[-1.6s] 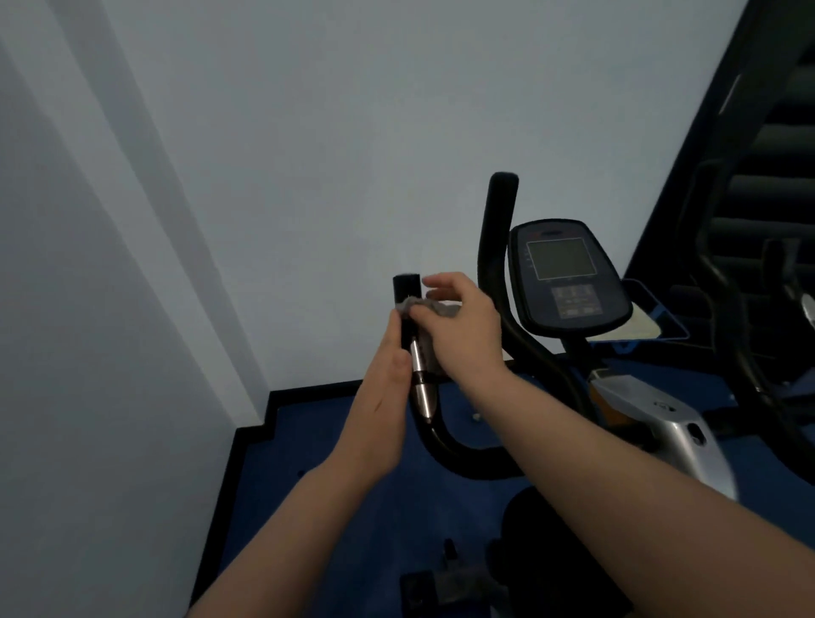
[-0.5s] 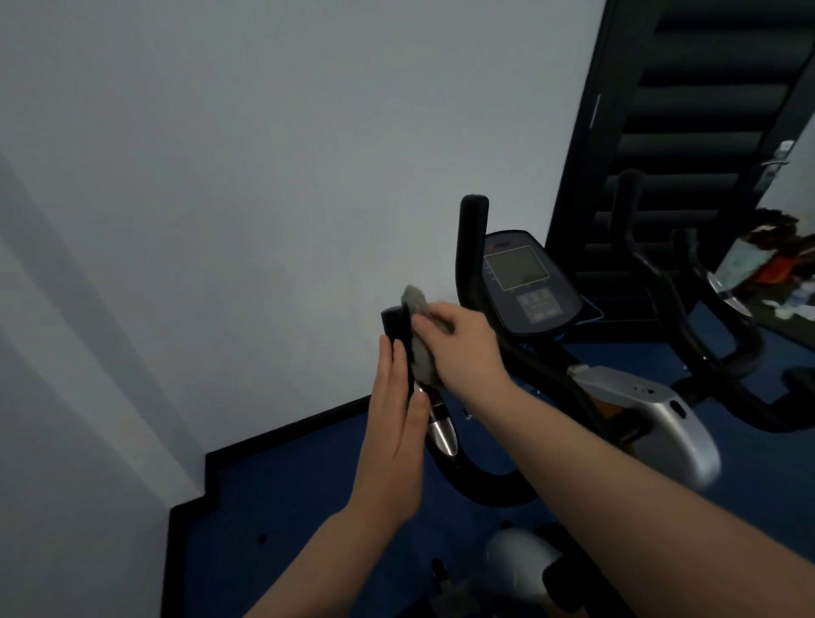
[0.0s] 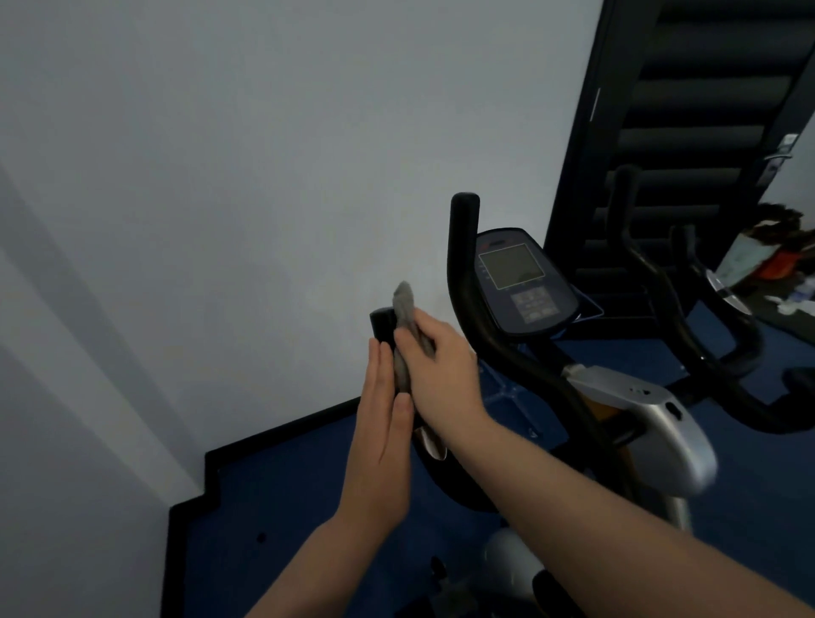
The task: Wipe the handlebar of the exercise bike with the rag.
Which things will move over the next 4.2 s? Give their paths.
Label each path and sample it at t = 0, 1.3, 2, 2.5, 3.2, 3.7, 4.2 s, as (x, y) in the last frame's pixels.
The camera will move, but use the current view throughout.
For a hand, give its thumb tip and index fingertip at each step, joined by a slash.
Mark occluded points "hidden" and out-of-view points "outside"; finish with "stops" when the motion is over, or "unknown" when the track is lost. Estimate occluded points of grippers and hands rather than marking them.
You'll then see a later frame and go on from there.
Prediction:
gray cleaning rag: (405, 321) (535, 419) (523, 402) (583, 402) (583, 415) (599, 413) (591, 381)
left hand: (402, 391)/(382, 341) (505, 394)/(479, 337) (499, 391)/(490, 384) (453, 354)/(454, 358) (566, 437)/(539, 401) (574, 410)/(562, 404) (639, 418)/(618, 369)
right hand: (398, 330)/(387, 338) (506, 391)/(488, 384) (544, 351)/(544, 334) (597, 337)/(568, 352) (582, 397)/(592, 387) (596, 363)/(605, 363) (576, 315)/(565, 334)

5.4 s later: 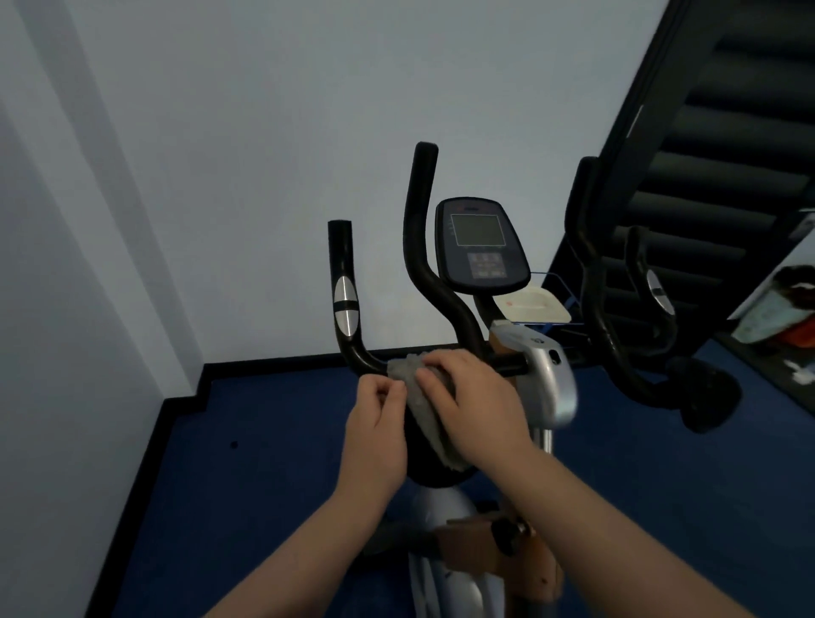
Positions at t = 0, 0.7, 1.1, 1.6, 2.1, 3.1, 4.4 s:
gray cleaning rag: (423, 401) (435, 407) (447, 407) (445, 407) (451, 411) (453, 443) (497, 397)
right hand: (416, 372)/(415, 361) (455, 363)/(462, 376) (473, 391)/(464, 385) (461, 371)/(457, 380) (465, 404)/(465, 366) (469, 382)/(466, 396) (536, 365)/(507, 389)

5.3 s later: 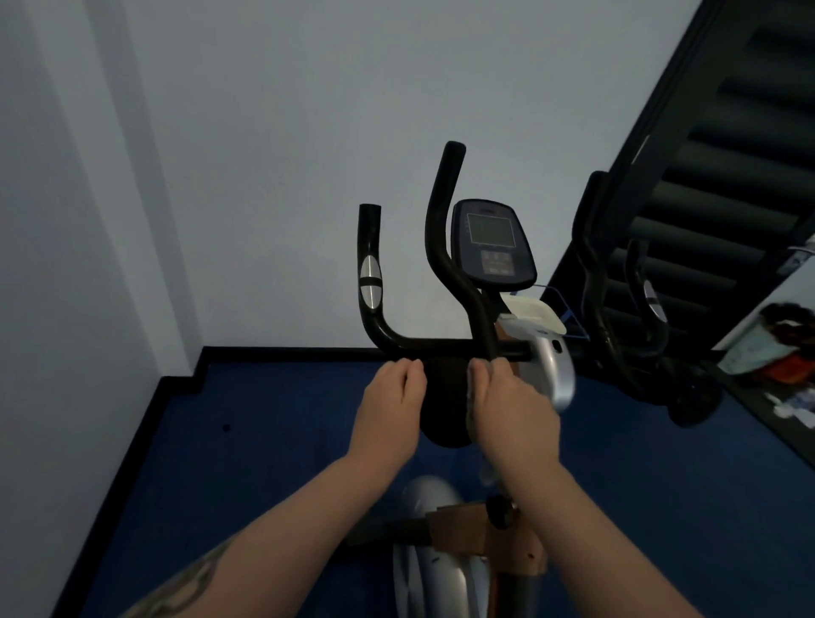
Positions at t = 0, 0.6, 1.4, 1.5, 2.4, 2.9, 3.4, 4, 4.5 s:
gray cleaning rag: (471, 398) (471, 394) (435, 358) (446, 360) (481, 399) (479, 412) (426, 360) (439, 365) (464, 380)
left hand: (418, 362)/(418, 400) (418, 360)/(415, 398) (421, 359)/(418, 390) (422, 361)/(419, 392) (421, 345)/(430, 379) (422, 346)/(432, 377) (418, 363)/(430, 391) (416, 369)/(412, 397) (417, 368)/(411, 400)
right hand: (479, 369)/(486, 369) (475, 370)/(472, 359) (434, 344)/(430, 336) (453, 357)/(450, 342) (497, 382)/(480, 405) (485, 384)/(480, 401) (431, 331)/(430, 352) (455, 348)/(462, 357) (481, 361)/(478, 375)

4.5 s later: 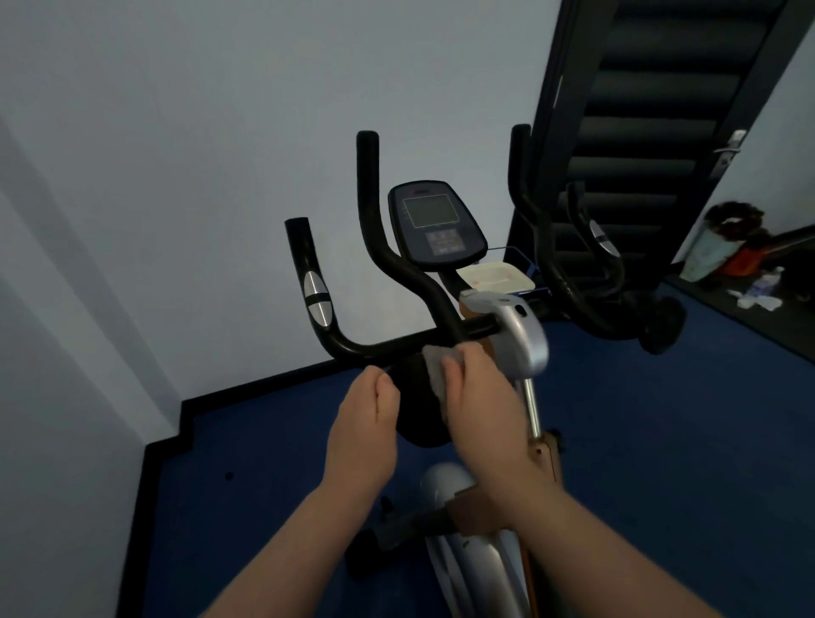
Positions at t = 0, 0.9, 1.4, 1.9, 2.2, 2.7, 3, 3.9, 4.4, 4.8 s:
gray cleaning rag: (437, 375) (471, 330) (431, 359) (414, 354) (375, 368) (442, 369) (440, 464) (479, 400) (438, 351) (419, 351)
left hand: (385, 376)/(388, 412) (383, 378)/(385, 412) (381, 380)/(387, 411) (392, 386)/(409, 409) (389, 386)/(405, 412) (403, 356)/(412, 374) (400, 358)/(420, 376) (402, 366)/(427, 368) (384, 367)/(418, 366) (372, 369)/(409, 383)
right hand: (449, 351)/(449, 365) (490, 287)/(480, 275) (436, 356)/(446, 351) (422, 343)/(425, 341) (385, 355)/(387, 359) (445, 339)/(452, 357) (458, 426)/(452, 419) (479, 401)/(490, 419) (442, 400)/(434, 375) (394, 355)/(388, 350)

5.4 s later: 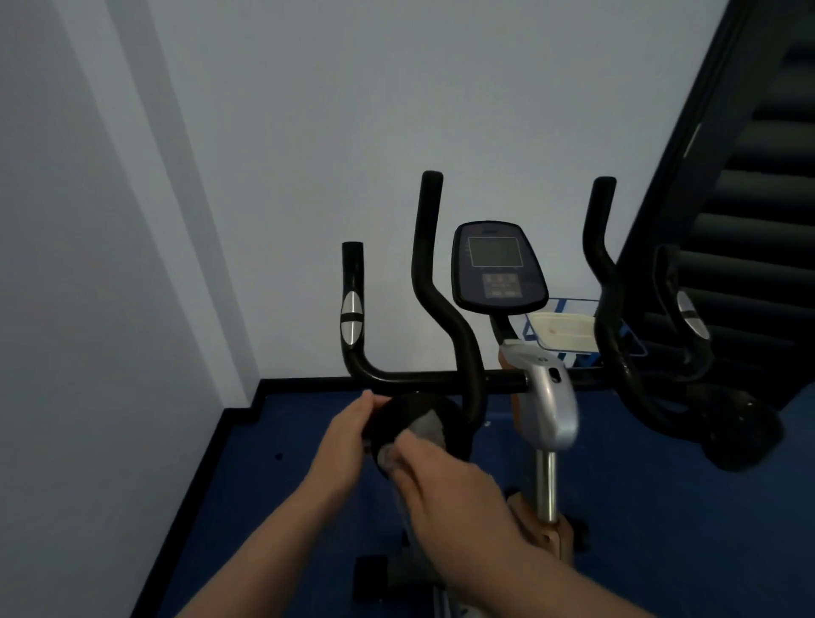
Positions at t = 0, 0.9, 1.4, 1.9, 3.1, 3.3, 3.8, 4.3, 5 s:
gray cleaning rag: (415, 442) (431, 396) (427, 400) (443, 404) (433, 392) (435, 395) (412, 390) (427, 391) (456, 430)
left hand: (369, 389)/(405, 409) (393, 380)/(405, 413) (395, 389)/(417, 413) (405, 388)/(417, 412) (398, 389)/(417, 414) (396, 391)/(405, 425) (379, 395)/(386, 430) (381, 394)/(384, 427) (391, 390)/(398, 425)
right hand: (393, 461)/(391, 458) (431, 360)/(431, 385) (436, 387)/(441, 396) (445, 417)/(452, 390) (439, 379)/(448, 406) (439, 393)/(445, 402) (421, 388)/(412, 387) (433, 382)/(434, 385) (457, 419)/(451, 424)

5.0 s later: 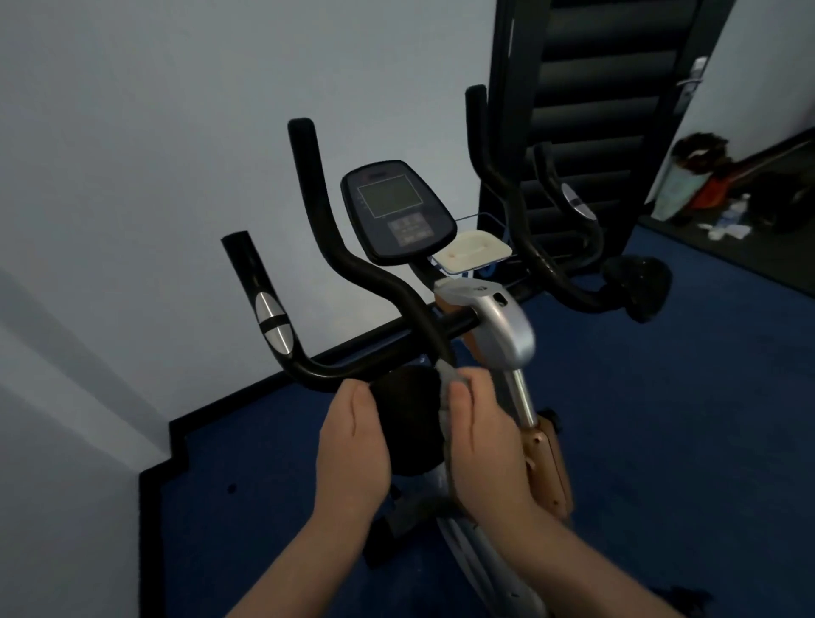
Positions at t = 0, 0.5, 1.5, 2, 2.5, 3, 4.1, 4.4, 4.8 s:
gray cleaning rag: (447, 395) (390, 373) (497, 272) (443, 275) (447, 283) (454, 279) (463, 286) (458, 289) (453, 292)
left hand: (358, 383)/(382, 415) (355, 393)/(390, 372) (424, 334)/(405, 302) (424, 337)/(374, 298) (416, 349)/(386, 302) (414, 379)/(408, 346) (416, 341)/(398, 345) (418, 347)/(398, 354) (418, 345)/(399, 353)
right hand: (449, 385)/(436, 390) (368, 407)/(369, 401) (497, 283)/(491, 266) (451, 294)/(445, 291) (452, 301)/(438, 291) (466, 296)/(450, 287) (451, 308)/(438, 319) (434, 305)/(434, 312) (462, 269)/(452, 274)

